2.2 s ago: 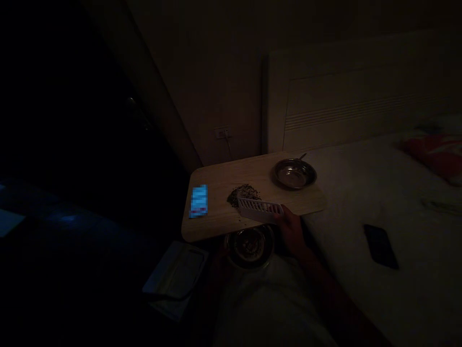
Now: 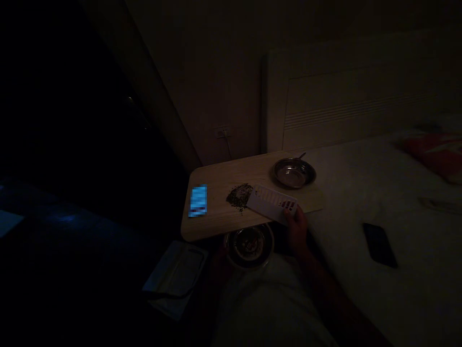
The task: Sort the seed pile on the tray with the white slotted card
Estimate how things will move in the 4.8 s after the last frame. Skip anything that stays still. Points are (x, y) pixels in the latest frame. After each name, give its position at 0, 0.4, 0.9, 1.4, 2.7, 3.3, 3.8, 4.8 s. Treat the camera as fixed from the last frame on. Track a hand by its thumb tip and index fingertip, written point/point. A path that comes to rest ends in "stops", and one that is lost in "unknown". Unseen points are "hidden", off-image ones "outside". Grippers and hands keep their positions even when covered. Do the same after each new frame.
right hand: (285, 209)/(285, 205) (284, 210)/(284, 205) (285, 209)/(284, 205) (283, 210)/(281, 206) (283, 210)/(281, 206) (276, 211)/(274, 208) stops

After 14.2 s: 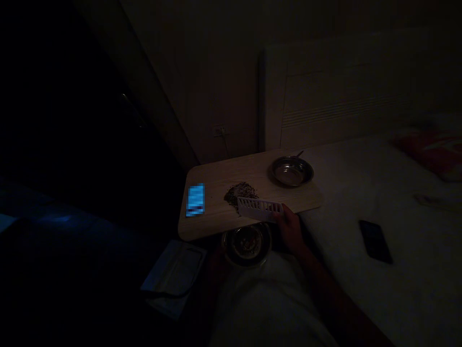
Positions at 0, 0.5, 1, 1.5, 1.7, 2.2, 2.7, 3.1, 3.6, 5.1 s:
white slotted card: (259, 209) (258, 210) (258, 212) (260, 205) (254, 211) (268, 202) (266, 201) (267, 201) (265, 200) (260, 205)
right hand: (274, 212)/(270, 209) (273, 212)/(270, 210) (273, 214)/(269, 211) (275, 211)/(272, 207) (270, 213)/(266, 210) (280, 208)/(278, 202) (279, 208)/(276, 203) (279, 208)/(276, 203) (277, 207)/(274, 202) (274, 210)/(270, 207)

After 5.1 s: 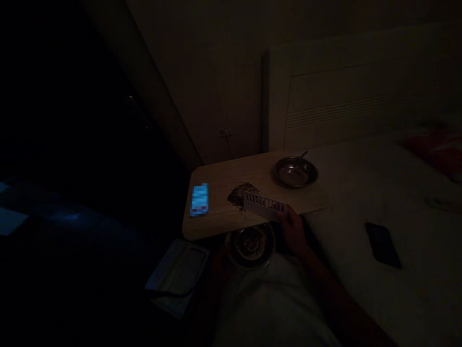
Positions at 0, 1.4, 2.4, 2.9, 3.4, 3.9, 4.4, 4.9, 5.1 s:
white slotted card: (264, 206) (260, 208) (255, 210) (249, 213) (259, 209) (283, 195) (268, 203) (269, 194) (269, 194)
round steel bowl without spoon: (250, 243) (250, 244) (248, 245) (238, 250) (241, 250) (251, 244) stops
left hand: (231, 245)/(233, 234) (231, 243)/(234, 234) (230, 250)/(230, 240) (218, 260)/(219, 247) (223, 258)/(222, 244) (237, 250)/(237, 232) stops
right hand: (278, 211)/(274, 208) (274, 213)/(271, 210) (269, 213)/(265, 211) (263, 216)/(259, 212) (274, 214)/(272, 208) (294, 203)/(294, 198) (282, 206)/(279, 201) (280, 200)/(277, 195) (281, 200)/(277, 195)

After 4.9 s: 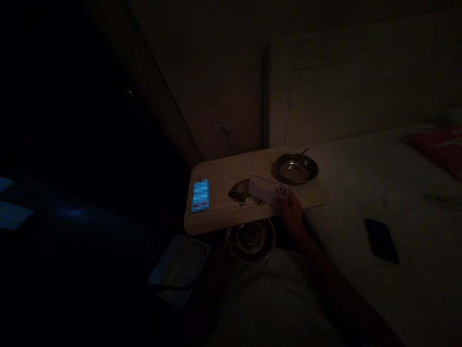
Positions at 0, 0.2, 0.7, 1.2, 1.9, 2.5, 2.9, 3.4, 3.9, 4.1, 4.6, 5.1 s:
white slotted card: (269, 190) (268, 190) (271, 201) (273, 202) (262, 206) (270, 205) (273, 209) (262, 204) (267, 196) (265, 196) stops
right hand: (279, 195)/(277, 191) (280, 196)/(277, 191) (283, 204)/(282, 201) (286, 206)/(284, 203) (277, 209)/(274, 207) (285, 207)/(283, 204) (288, 208)/(287, 205) (276, 207)/(273, 203) (279, 202)/(276, 199) stops

